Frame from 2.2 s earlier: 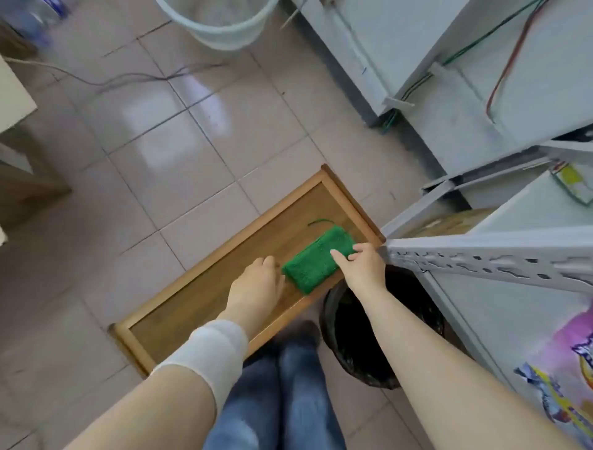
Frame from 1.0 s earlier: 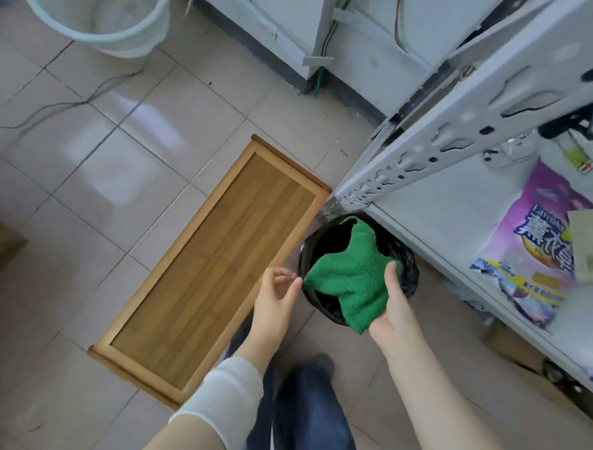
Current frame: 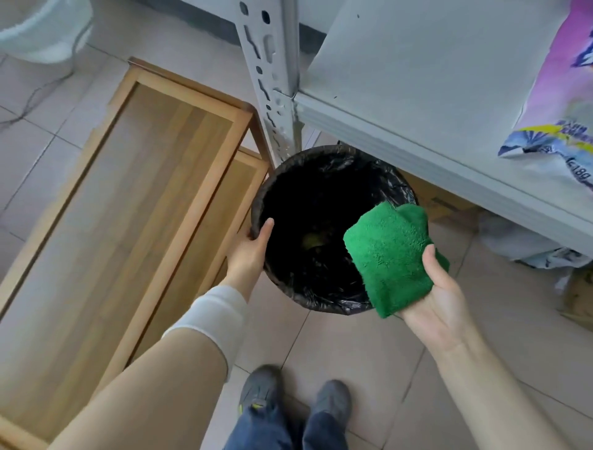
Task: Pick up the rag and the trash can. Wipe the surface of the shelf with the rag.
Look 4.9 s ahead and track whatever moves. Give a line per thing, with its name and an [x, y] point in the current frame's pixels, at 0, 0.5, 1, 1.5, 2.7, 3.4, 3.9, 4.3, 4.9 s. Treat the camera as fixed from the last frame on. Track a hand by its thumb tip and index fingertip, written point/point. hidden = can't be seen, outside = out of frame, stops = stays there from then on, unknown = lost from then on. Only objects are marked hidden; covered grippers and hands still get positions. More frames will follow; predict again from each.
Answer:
green rag: [392, 257] [430, 345] hidden hidden hidden hidden hidden hidden hidden
trash can with black liner: [334, 229] [320, 305] hidden hidden hidden hidden hidden hidden hidden
left hand: [271, 218]/[267, 226] [240, 281]/[238, 295] unknown
right hand: [426, 243]/[388, 232] [463, 323]/[425, 302] unknown

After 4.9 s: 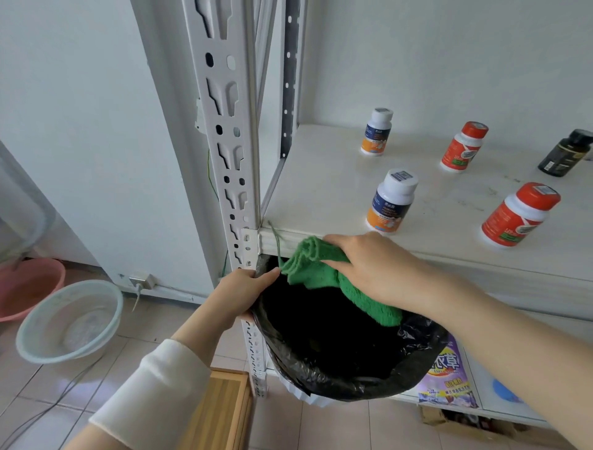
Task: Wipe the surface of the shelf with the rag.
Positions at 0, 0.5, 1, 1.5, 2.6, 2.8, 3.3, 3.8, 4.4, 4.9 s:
green rag: [335, 276] [391, 308] [548, 174] [444, 148] [488, 137] [543, 137] [537, 178] [525, 168] [528, 211] [545, 204]
trash can with black liner: [347, 329] [370, 362] [437, 345] [439, 335] [437, 341] [436, 343] [428, 332] [429, 323] stops
left hand: [280, 267]/[270, 287] [309, 277]/[287, 304] [367, 285]/[350, 307] [360, 275]/[346, 303] [375, 273]/[360, 291] [382, 274]/[362, 292] [368, 275]/[364, 291] [371, 276]/[364, 293] [367, 283]/[366, 290] [366, 281]/[361, 294]
right hand: [314, 253]/[308, 235] [400, 263]/[381, 281] [556, 122]/[521, 140] [428, 126]/[431, 130] [492, 111]/[475, 126] [540, 109]/[526, 126] [533, 157]/[522, 174] [528, 151]/[523, 157] [504, 199]/[493, 184] [542, 192]/[527, 182]

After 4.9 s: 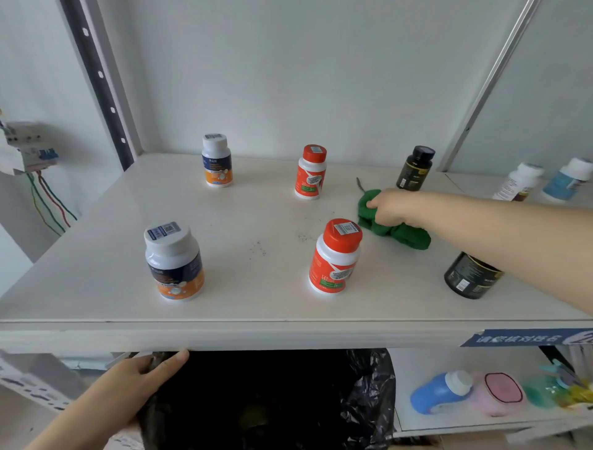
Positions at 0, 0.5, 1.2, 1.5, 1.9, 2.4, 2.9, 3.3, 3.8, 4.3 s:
green rag: [391, 227] [294, 225] [263, 242] [251, 264] [231, 271] [236, 313] outside outside outside outside
trash can with black liner: [269, 401] [278, 410] [285, 424] [287, 424] [287, 426] [285, 431] outside outside outside [517, 411]
left hand: [190, 355]/[183, 375] [190, 348]/[181, 377] [192, 345]/[191, 366] [197, 346]/[194, 370] [198, 344]/[193, 368] [198, 347]/[195, 369] [210, 384]/[200, 410] [328, 404]/[312, 424] [486, 391]/[448, 416] [437, 348]/[407, 379]
right hand: [384, 216]/[375, 205] [300, 229]/[277, 219] [262, 232]/[236, 233] [250, 253]/[230, 248] [249, 282]/[222, 259] [262, 309]/[228, 295] [303, 408]/[287, 389] [453, 431]/[434, 420] outside outside/[572, 197]

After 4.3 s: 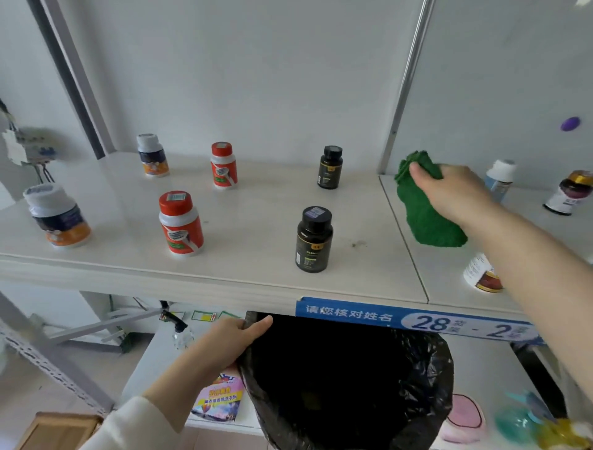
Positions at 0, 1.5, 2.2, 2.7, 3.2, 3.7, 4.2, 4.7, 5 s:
green rag: [426, 206] [362, 250] [414, 248] [359, 277] [474, 395] outside outside outside outside
trash can with black liner: [345, 382] [353, 386] [370, 391] [365, 394] [429, 430] outside outside outside outside
left hand: [275, 314]/[260, 343] [284, 312]/[276, 335] [302, 315]/[292, 337] [302, 319]/[295, 342] [358, 353]/[351, 376] [545, 398]/[520, 417] outside outside outside
right hand: [410, 160]/[410, 184] [364, 226]/[357, 237] [433, 195]/[420, 208] [355, 271]/[354, 259] [476, 334]/[455, 337] outside outside outside outside

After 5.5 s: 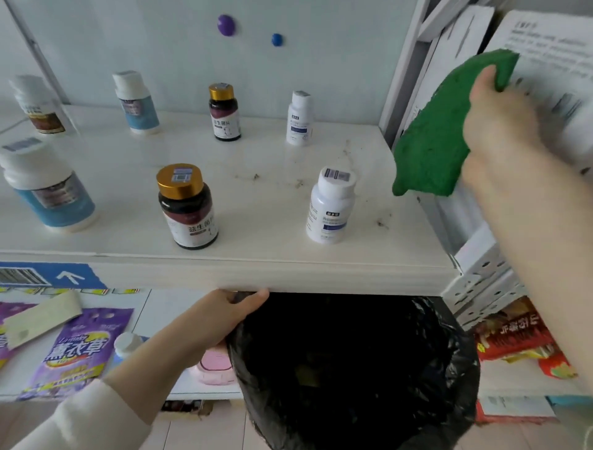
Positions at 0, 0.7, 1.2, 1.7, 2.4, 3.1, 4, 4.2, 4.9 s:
green rag: [443, 130] [344, 139] [379, 203] [411, 290] [459, 180] [300, 174] [274, 176] [304, 177] [384, 174]
trash can with black liner: [354, 371] [347, 332] [350, 379] [347, 376] [348, 379] [340, 340] [324, 337] [333, 346] [348, 366]
left hand: [271, 288]/[270, 304] [264, 293]/[260, 300] [271, 288]/[270, 301] [272, 286]/[270, 305] [272, 286]/[269, 304] [253, 286]/[252, 311] [232, 286]/[231, 309] [243, 285]/[241, 311] [266, 288]/[257, 314]
right hand: [486, 54]/[452, 92] [341, 118]/[340, 129] [376, 175]/[377, 203] [410, 251]/[399, 273] [491, 92]/[459, 111] [291, 170]/[285, 158] [299, 185]/[274, 195] [320, 200]/[310, 197] [386, 157]/[378, 118]

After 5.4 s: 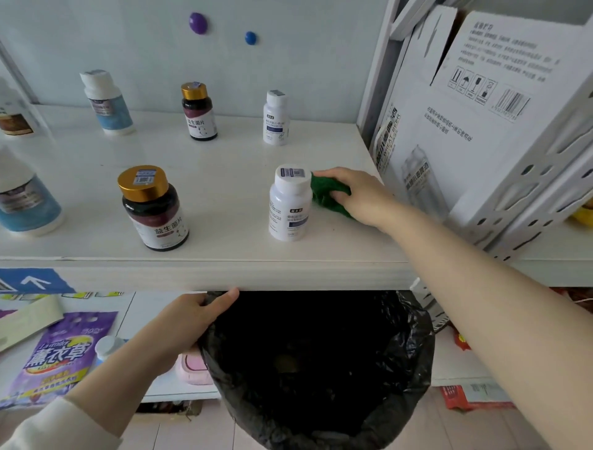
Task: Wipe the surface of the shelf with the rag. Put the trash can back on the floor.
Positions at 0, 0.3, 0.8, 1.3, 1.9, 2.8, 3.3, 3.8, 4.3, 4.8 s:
green rag: [331, 194] [340, 240] [323, 433] outside outside outside outside outside outside outside
trash can with black liner: [317, 366] [317, 366] [293, 400] outside outside outside outside outside outside outside
left hand: [241, 287]/[236, 313] [243, 289]/[239, 310] [215, 348]/[209, 374] outside outside outside outside outside outside outside
right hand: [333, 191]/[314, 170] [347, 237]/[320, 216] [303, 366]/[280, 329] outside outside outside outside outside outside outside

